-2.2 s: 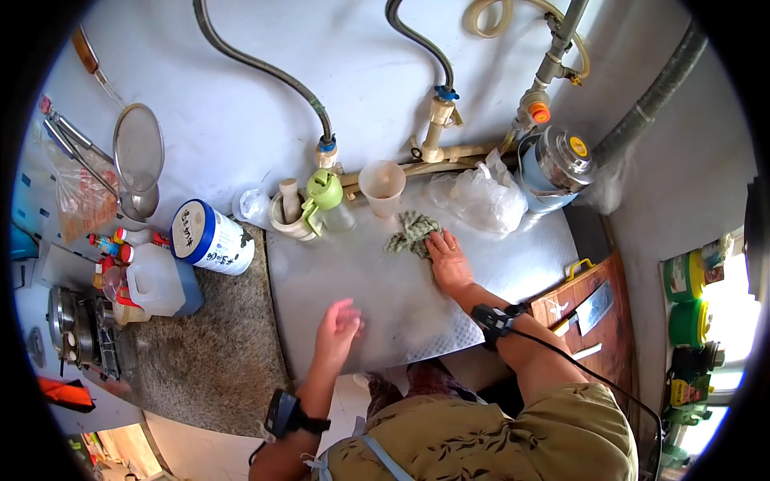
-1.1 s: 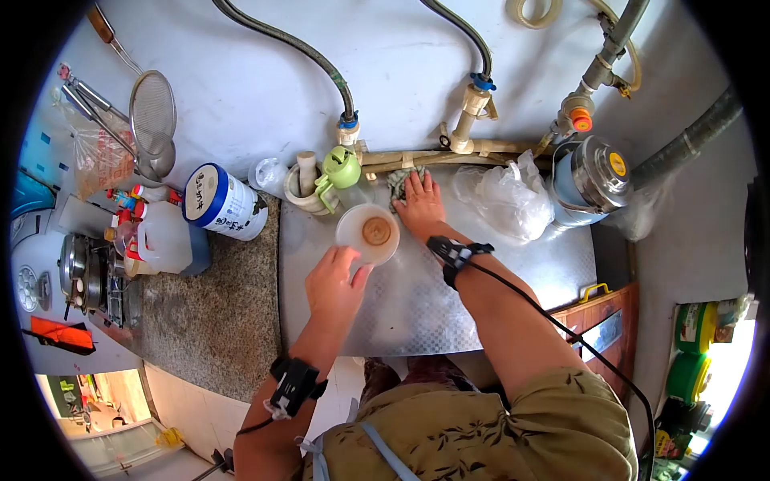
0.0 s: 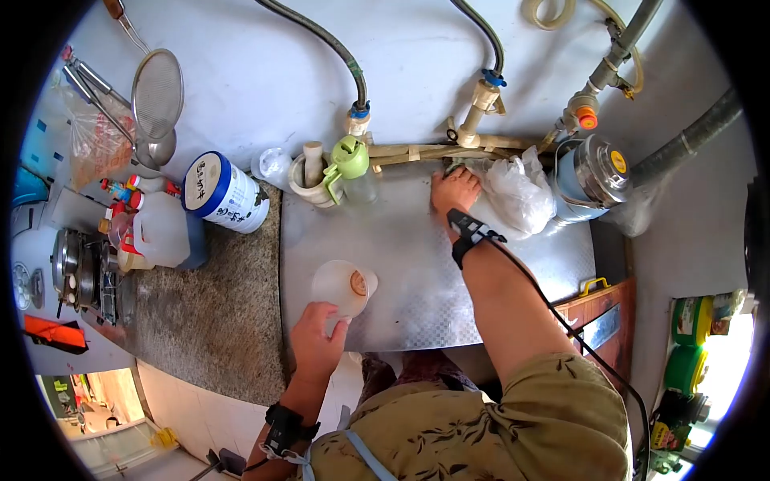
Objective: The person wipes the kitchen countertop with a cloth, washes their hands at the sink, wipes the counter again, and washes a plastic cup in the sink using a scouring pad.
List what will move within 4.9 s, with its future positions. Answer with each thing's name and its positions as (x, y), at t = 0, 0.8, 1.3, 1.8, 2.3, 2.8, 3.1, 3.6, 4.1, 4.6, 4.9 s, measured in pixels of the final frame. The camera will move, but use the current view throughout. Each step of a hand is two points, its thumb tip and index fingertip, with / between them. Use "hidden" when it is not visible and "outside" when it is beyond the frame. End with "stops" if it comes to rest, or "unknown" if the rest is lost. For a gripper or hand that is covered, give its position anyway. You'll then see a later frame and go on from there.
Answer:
green checked cloth: (452, 172) (438, 236) (415, 183) (408, 259) (558, 233) (425, 262) (393, 266) (570, 244) (537, 272) (469, 302) (373, 308)
translucent plastic cup: (343, 289) (370, 266) (348, 280) (378, 246) (414, 188) (411, 168) stops
left hand: (343, 321)/(333, 311) (368, 299)/(360, 291) (347, 313)/(340, 306) (373, 282)/(368, 271) (410, 215)/(406, 206) (410, 183)/(402, 176) (406, 208)/(394, 170) (354, 320)/(345, 290) (367, 353)/(362, 327) (334, 389)/(327, 367) (319, 404)/(312, 384)
right hand: (437, 176)/(461, 169) (458, 260)/(462, 237) (394, 213)/(403, 189) (435, 298)/(439, 271) (547, 243)/(573, 242) (412, 319)/(421, 288) (412, 323)/(416, 291) (556, 261)/(579, 256) (500, 313)/(530, 289) (427, 355)/(447, 331) (338, 372)/(341, 346)

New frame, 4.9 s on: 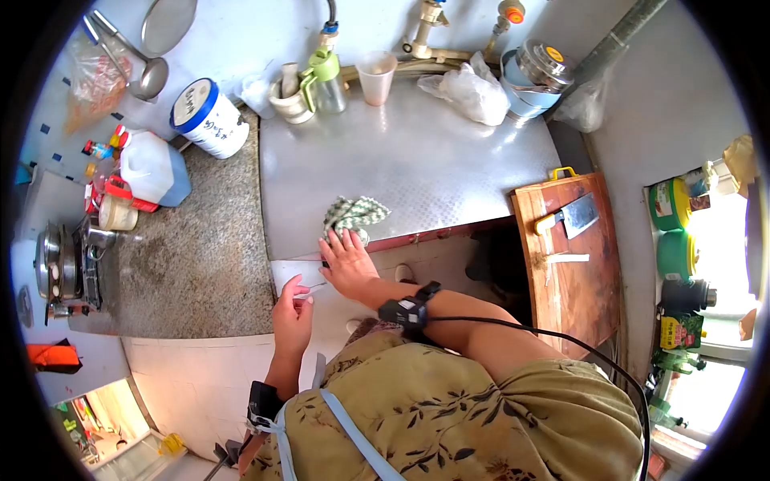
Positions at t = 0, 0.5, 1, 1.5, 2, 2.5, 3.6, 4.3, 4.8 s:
green checked cloth: (353, 216) (343, 223) (439, 153) (499, 272) stops
translucent plastic cup: (377, 78) (377, 78) (377, 78) (378, 76) (350, 115) (321, 139) (564, 420) (585, 428) (591, 421)
left hand: (309, 301)/(300, 277) (292, 318)/(285, 299) (308, 260)/(301, 242) (334, 227)/(329, 212) (351, 229)/(348, 214) (291, 272)/(273, 248) (554, 414)/(548, 391) (594, 408)/(585, 412) (606, 411)/(596, 417)
right hand: (325, 268)/(325, 239) (379, 256)/(360, 243) (448, 146)/(443, 131) (384, 93)/(383, 81) (355, 134)/(360, 130) (333, 172)/(332, 166) (547, 445)/(558, 442) (571, 464)/(581, 457) (589, 442)/(596, 440)

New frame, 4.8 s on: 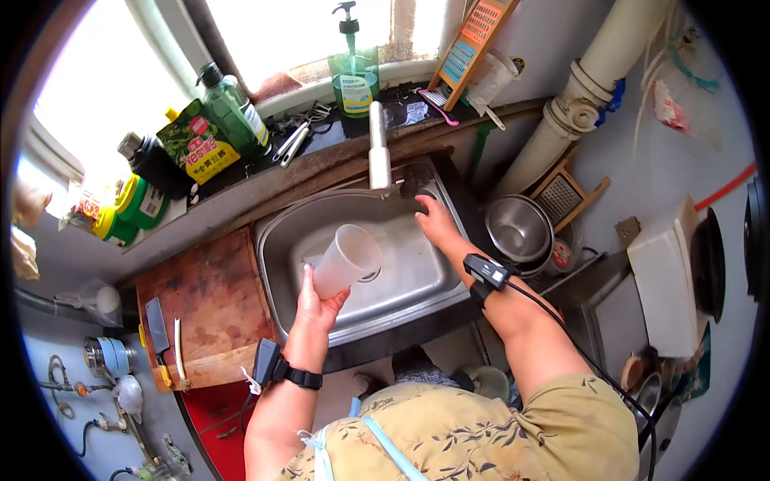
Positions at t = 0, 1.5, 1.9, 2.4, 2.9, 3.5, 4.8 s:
translucent plastic cup: (346, 260) (371, 232) (375, 233) (375, 237) (349, 279) (327, 294) (347, 290)
steel wool scouring pad: hidden (403, 205) (405, 208) (399, 201) (400, 197) (339, 297) (324, 293)
left hand: (304, 263)/(328, 265) (334, 236)/(358, 236) (337, 237)/(362, 238) (338, 244)/(362, 243) (316, 273)/(336, 265) (291, 292)/(312, 288) (310, 269)/(322, 271)
right hand: (417, 216)/(417, 196) (404, 211)/(401, 193) (406, 215)/(401, 196) (399, 206)/(396, 190) (401, 202)/(400, 188) (356, 295)/(339, 283) (328, 296)/(310, 287)

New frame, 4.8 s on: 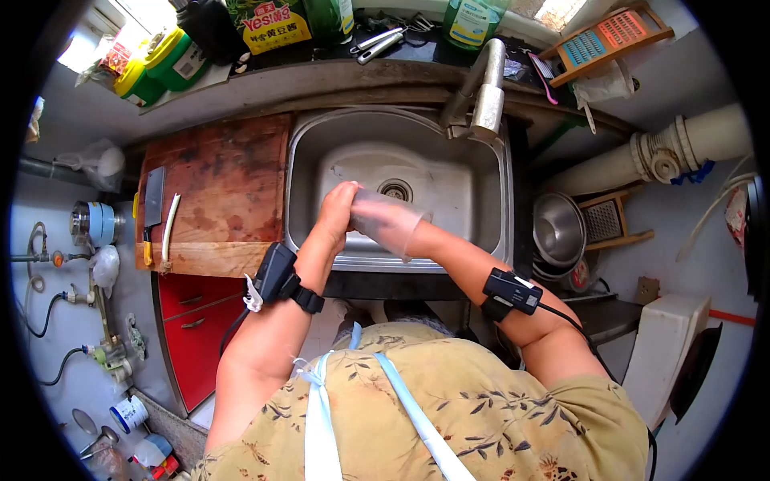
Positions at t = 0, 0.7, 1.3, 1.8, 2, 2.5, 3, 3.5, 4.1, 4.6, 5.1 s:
translucent plastic cup: (385, 221) (382, 203) (391, 221) (372, 216) (378, 215) (389, 203) (388, 207) (384, 210) (387, 203) (400, 197) (390, 201)
steel wool scouring pad: (361, 216) (380, 197) (368, 213) (394, 232) (404, 242) (406, 217) (416, 221) (412, 223) (407, 226) (413, 210) (413, 216)
left hand: (352, 183)/(363, 190) (352, 171)/(364, 179) (363, 186)/(372, 202) (339, 183)/(352, 192) (345, 185)/(359, 195) (351, 192)/(364, 189) (355, 187)/(372, 198) (354, 182)/(370, 188) (350, 170)/(363, 175) (362, 170)/(382, 178) (365, 174)/(377, 184)
right hand: (364, 221)/(346, 204) (403, 208)/(378, 190) (378, 228)/(367, 221) (400, 236)/(368, 209) (412, 256)/(390, 240) (413, 230)/(407, 218) (425, 226)/(414, 219) (428, 231)/(409, 219) (403, 233)/(391, 203) (422, 229)/(406, 202) (432, 220)/(416, 211)

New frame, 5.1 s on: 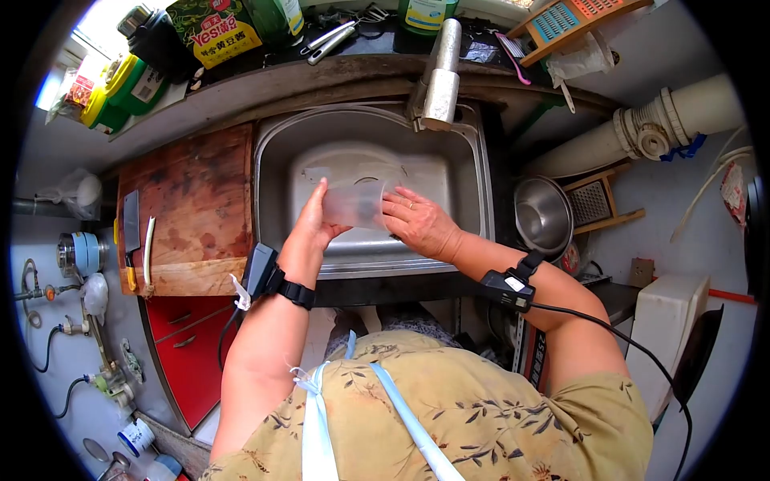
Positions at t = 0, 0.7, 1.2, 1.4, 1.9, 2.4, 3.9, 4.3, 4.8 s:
translucent plastic cup: (356, 204) (358, 202) (351, 196) (344, 186) (348, 175) (397, 174) (392, 178) (391, 185) (378, 183)
steel wool scouring pad: (377, 221) (378, 228) (398, 205) (422, 199) (444, 133) (447, 154) (410, 189) (406, 197) (430, 186)
left hand: (326, 180)/(341, 188) (320, 180)/(330, 184) (316, 165)/(320, 171) (322, 157)/(309, 154) (300, 163)/(312, 168) (348, 172)/(368, 176) (354, 160)/(374, 171) (351, 166)/(372, 178) (335, 164)/(355, 168)
right hand: (398, 223)/(380, 215) (384, 237)/(372, 217) (419, 222)/(404, 213) (433, 210)/(424, 194) (452, 140)/(444, 112) (455, 167)/(454, 142) (415, 196)/(413, 187) (416, 207)/(412, 189) (427, 186)/(424, 177)

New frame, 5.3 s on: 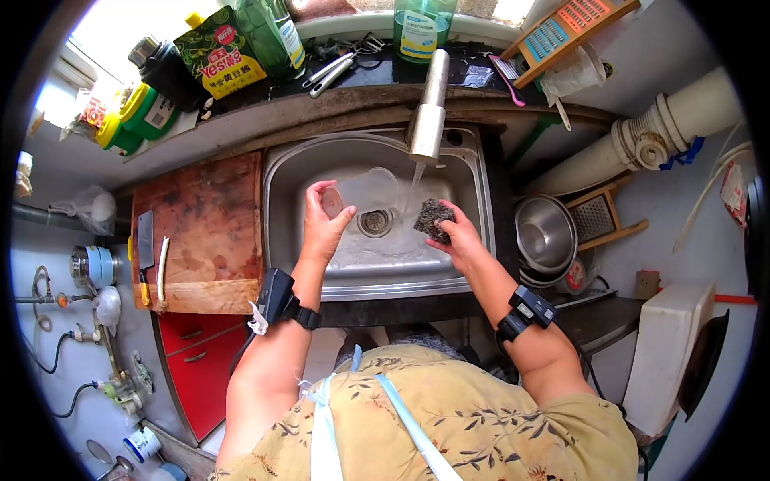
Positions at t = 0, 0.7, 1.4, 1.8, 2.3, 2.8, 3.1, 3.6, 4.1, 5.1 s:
translucent plastic cup: (361, 194) (375, 213) (368, 218) (372, 234) (364, 255) (354, 264) (338, 253) (334, 262) (302, 244) (358, 213)
steel wool scouring pad: (433, 220) (449, 215) (414, 205) (353, 222) (336, 234) (316, 248) (304, 257) (310, 266) (322, 263) (435, 196)
left hand: (353, 208)/(329, 182) (344, 210)/(348, 204) (329, 209)/(350, 210) (333, 204)/(353, 202) (322, 213)/(346, 230) (322, 219)/(337, 235) (299, 220)/(323, 220) (301, 228)/(309, 238) (254, 216)/(273, 205) (337, 238)/(326, 204)
right hand: (438, 224)/(439, 202) (458, 217)/(458, 205) (419, 220)/(417, 198) (374, 249)/(360, 222) (348, 261)/(331, 239) (331, 267)/(319, 243) (307, 255)/(298, 237) (309, 278)/(296, 252) (335, 261)/(317, 242) (447, 201)/(437, 176)

